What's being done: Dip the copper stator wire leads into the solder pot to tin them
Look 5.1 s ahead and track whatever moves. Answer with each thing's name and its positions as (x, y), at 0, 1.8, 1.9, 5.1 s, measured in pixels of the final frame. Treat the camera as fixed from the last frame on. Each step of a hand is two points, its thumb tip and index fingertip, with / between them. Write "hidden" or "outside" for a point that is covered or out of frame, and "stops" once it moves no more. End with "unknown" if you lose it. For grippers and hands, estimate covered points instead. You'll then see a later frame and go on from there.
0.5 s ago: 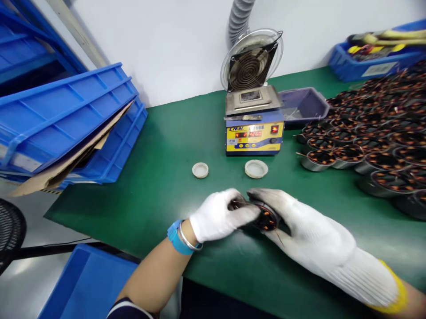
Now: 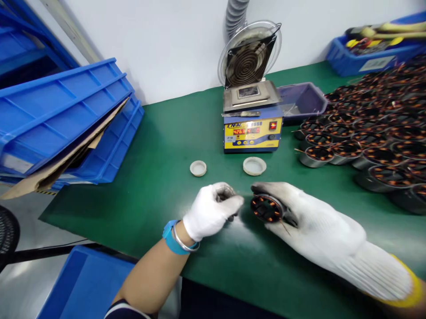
copper-wound stator: (267, 209) hidden (262, 52) hidden
left hand: (243, 199)/(233, 204) (241, 183)/(240, 177) (241, 183)/(239, 177) (112, 298)/(117, 280)

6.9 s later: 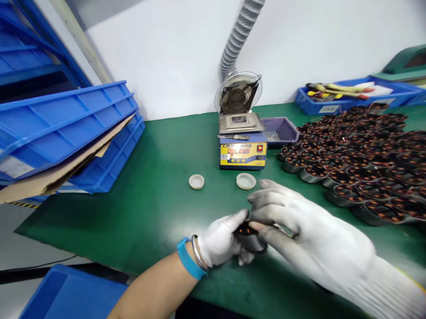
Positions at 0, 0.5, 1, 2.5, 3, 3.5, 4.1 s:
copper-wound stator: (250, 237) (253, 229) (264, 231) (254, 172) hidden hidden (243, 94)
left hand: (239, 204)/(252, 225) (246, 218)/(258, 218) (260, 217)/(256, 235) (248, 208)/(245, 208) (250, 209)/(246, 208) (253, 212)/(249, 210) (254, 214)/(249, 210)
right hand: (254, 218)/(251, 223) (291, 208)/(288, 214) (267, 233)/(248, 210) (252, 177)/(255, 171) unknown

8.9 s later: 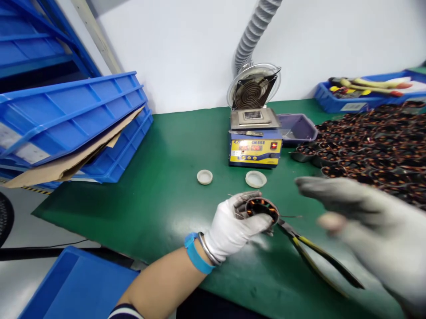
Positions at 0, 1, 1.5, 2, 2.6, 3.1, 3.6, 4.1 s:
copper-wound stator: (262, 214) (282, 226) (293, 199) (276, 176) (270, 155) (264, 123) (258, 95) (269, 169)
left hand: (278, 218)/(260, 197) (252, 203)/(239, 213) (244, 190)/(233, 205) (261, 209)/(247, 214) (264, 212)/(255, 214) (265, 214)/(259, 207) (266, 216)/(260, 207) (237, 182)/(234, 177)
right hand: (302, 212)/(297, 190) (280, 225)/(272, 206) (286, 205)/(281, 184) (267, 182)/(269, 166) (268, 161)/(264, 163) (244, 96)/(259, 95) (244, 105)/(262, 99) (260, 173)/(260, 161)

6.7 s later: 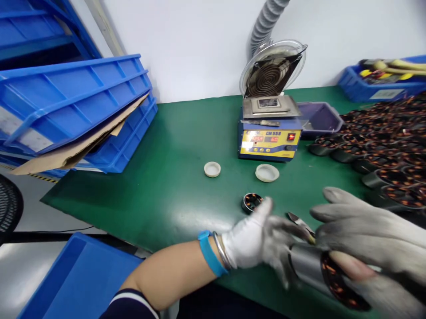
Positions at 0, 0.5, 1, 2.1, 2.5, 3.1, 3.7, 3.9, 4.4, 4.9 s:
copper-wound stator: hidden (327, 264) (290, 222) (308, 244) (295, 171) (297, 162) (297, 101) (288, 92) (279, 164) (302, 198)
left hand: (272, 195)/(292, 238) (329, 240)/(331, 258) (310, 242)/(277, 190) (295, 214)/(273, 222) (227, 164)/(226, 178) (238, 169)/(236, 181) (252, 183)/(244, 174) (249, 180)/(241, 174) (243, 166)/(246, 190) (265, 196)/(255, 201)

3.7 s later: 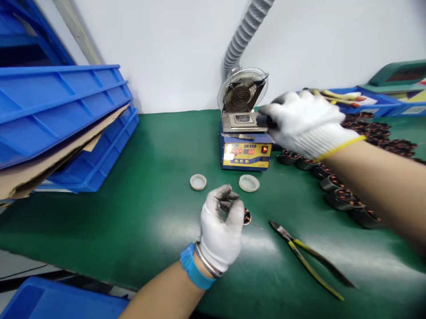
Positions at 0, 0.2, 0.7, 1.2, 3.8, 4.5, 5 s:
copper-wound stator: (268, 121) (259, 113) (261, 180) (284, 212) (297, 215) (259, 252) (259, 252)
yellow-handled cutting pliers: (302, 252) (302, 252) (302, 252) (302, 252) (302, 252) (302, 252) (312, 256)
left hand: (239, 199)/(230, 189) (236, 196)/(228, 189) (230, 183)/(234, 205) (252, 212)/(244, 218) (231, 190)/(224, 191) (241, 233)/(227, 209) (240, 233)/(249, 211)
right hand: (259, 121)/(267, 108) (253, 117)/(259, 103) (266, 185)/(247, 177) (276, 202)/(281, 216) (292, 235)/(280, 201) (296, 277)/(297, 222) (317, 272)/(319, 268)

